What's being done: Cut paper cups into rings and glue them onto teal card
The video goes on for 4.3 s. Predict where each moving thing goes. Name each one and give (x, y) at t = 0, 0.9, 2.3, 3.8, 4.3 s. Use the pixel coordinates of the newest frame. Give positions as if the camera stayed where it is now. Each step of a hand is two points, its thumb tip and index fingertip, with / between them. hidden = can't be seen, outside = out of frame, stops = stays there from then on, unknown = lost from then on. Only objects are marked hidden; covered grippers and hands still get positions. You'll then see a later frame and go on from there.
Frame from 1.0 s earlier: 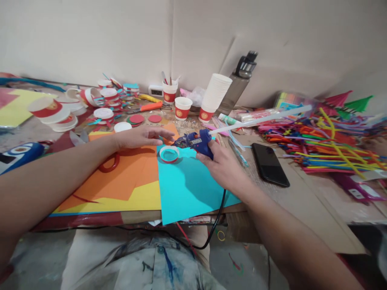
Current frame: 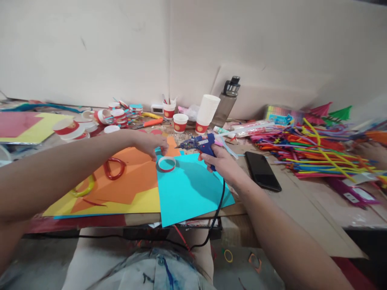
blue hot glue gun: (204, 143) (212, 137) (208, 141) (196, 156) (186, 163)
teal card sheet: (191, 187) (171, 154) (170, 158) stops
red and white paper cup ring: (166, 164) (150, 153) (166, 174) stops
left hand: (157, 161)/(162, 156) (138, 160)/(136, 159) (157, 157)/(153, 157) (160, 179)/(169, 161) (160, 179)/(174, 157)
right hand: (200, 155)/(201, 157) (207, 147)/(211, 147) (202, 152)/(206, 154) (194, 168)/(192, 166) (188, 173)/(191, 174)

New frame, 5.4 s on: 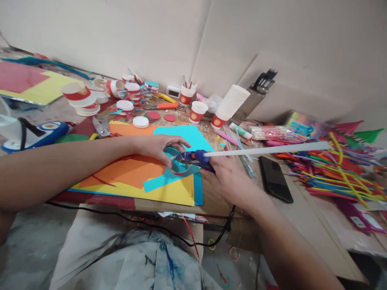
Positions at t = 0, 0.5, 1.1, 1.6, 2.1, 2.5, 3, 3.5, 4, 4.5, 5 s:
blue hot glue gun: (200, 158) (203, 159) (205, 161) (204, 159) (208, 158) (204, 159) (205, 162) (196, 161) (206, 159) (197, 163) (197, 162)
right hand: (202, 170)/(202, 168) (205, 171)/(204, 167) (208, 172)/(206, 169) (206, 170)/(206, 168) (209, 168)/(210, 169) (205, 169)/(206, 167) (213, 172)/(210, 175) (199, 169)/(195, 167) (208, 169)/(207, 167) (200, 173)/(195, 168) (199, 172)/(199, 173)

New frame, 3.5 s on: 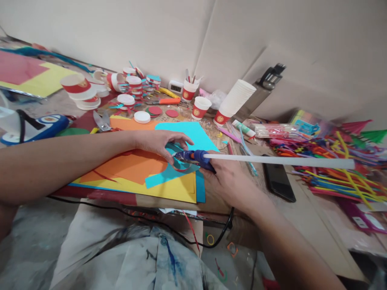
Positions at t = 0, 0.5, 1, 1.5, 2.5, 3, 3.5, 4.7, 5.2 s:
blue hot glue gun: (199, 158) (209, 156) (200, 160) (199, 159) (236, 143) (247, 134) (250, 132) (306, 131) (243, 133)
pink pen-shaped craft tool: (229, 135) (229, 135) (229, 135) (229, 135) (229, 135) (229, 135) (229, 135) (237, 134) (204, 113)
left hand: (174, 166)/(193, 146) (173, 167)/(193, 146) (173, 164)/(193, 144) (176, 161)/(193, 145) (174, 163)/(192, 145) (178, 158)/(190, 147) (178, 156)/(187, 150) (231, 129)/(230, 132) (199, 119)/(197, 118)
right hand: (202, 166)/(198, 164) (210, 167)/(210, 164) (203, 170)/(198, 164) (202, 169)/(202, 170) (230, 155)/(229, 153) (239, 140)/(243, 145) (241, 135)/(245, 143) (291, 134)/(286, 136) (235, 136)/(234, 143)

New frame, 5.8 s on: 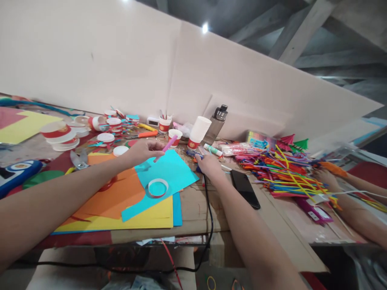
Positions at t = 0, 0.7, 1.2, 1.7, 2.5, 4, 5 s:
teal card sheet: (164, 172) (164, 172) (164, 172) hidden hidden (164, 165) (167, 121)
red and white paper cup ring: (158, 188) (158, 188) (158, 188) (158, 188) (158, 188) (163, 174) (174, 145)
pink pen-shaped craft tool: (169, 145) (171, 149) (207, 157) (212, 176) hidden hidden hidden
left hand: (165, 154)/(165, 151) (173, 162)/(171, 160) (161, 156)/(159, 155) unknown
right hand: (196, 155)/(202, 161) (168, 167)/(170, 164) (212, 163)/(213, 169) (214, 173)/(221, 178) (205, 169)/(210, 173) (185, 176)/(179, 172) (200, 137)/(194, 131)

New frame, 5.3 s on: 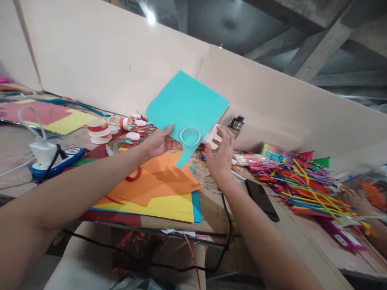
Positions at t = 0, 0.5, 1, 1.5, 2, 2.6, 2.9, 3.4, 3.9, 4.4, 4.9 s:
teal card sheet: (187, 108) (183, 112) (186, 116) (187, 116) (188, 110) (188, 116) (187, 121) (190, 115) (190, 119) (183, 110) (151, 57)
red and white paper cup ring: (190, 136) (197, 142) (203, 147) (203, 147) (203, 147) (202, 147) (199, 147) (199, 147) (197, 152) (188, 136) (156, 98)
left hand: (175, 123)/(182, 125) (182, 129)/(188, 130) unknown
right hand: (211, 144)/(215, 127) (190, 150)/(206, 136) (195, 148)/(208, 139) (204, 147)/(214, 139) (211, 146)/(206, 147) (209, 147)/(205, 148) (206, 149)/(203, 150) (207, 149)/(204, 150) (206, 149)/(204, 154) (198, 152)/(195, 153) (136, 167)/(138, 165)

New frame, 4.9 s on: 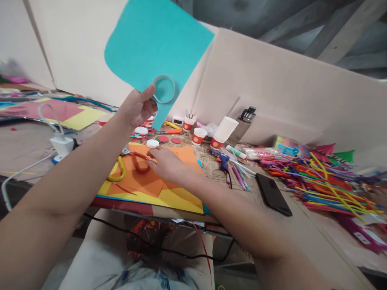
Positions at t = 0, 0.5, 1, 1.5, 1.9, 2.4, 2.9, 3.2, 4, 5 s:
teal card sheet: (157, 47) (151, 55) (139, 52) (151, 78) (172, 100) (180, 113) (183, 119) (184, 118) (187, 118) (188, 124)
red and white paper cup ring: (164, 89) (164, 91) (154, 85) (158, 99) (169, 113) (173, 121) (173, 128) (174, 129) (175, 130) (178, 135)
scissors with yellow and red handles: (127, 155) (121, 157) (147, 149) (195, 146) (198, 152) (196, 157) (193, 159) (193, 159) (192, 159) (195, 161)
left hand: (154, 85)/(158, 78) (155, 86)/(156, 81) (148, 80)/(146, 77) (153, 94)/(154, 93) (165, 107)/(168, 109) (169, 115)/(173, 117) (171, 119)/(172, 121) (172, 121)/(173, 121) (175, 122)/(176, 124) (178, 128)/(181, 127)
right hand: (146, 161)/(147, 159) (116, 170)/(125, 158) (156, 170)/(152, 153) (187, 159)/(184, 150) (193, 162)/(189, 159) (194, 167)/(188, 164) (192, 168)/(186, 167) (192, 168)/(186, 167) (190, 167)/(190, 169) (189, 168)/(197, 174)

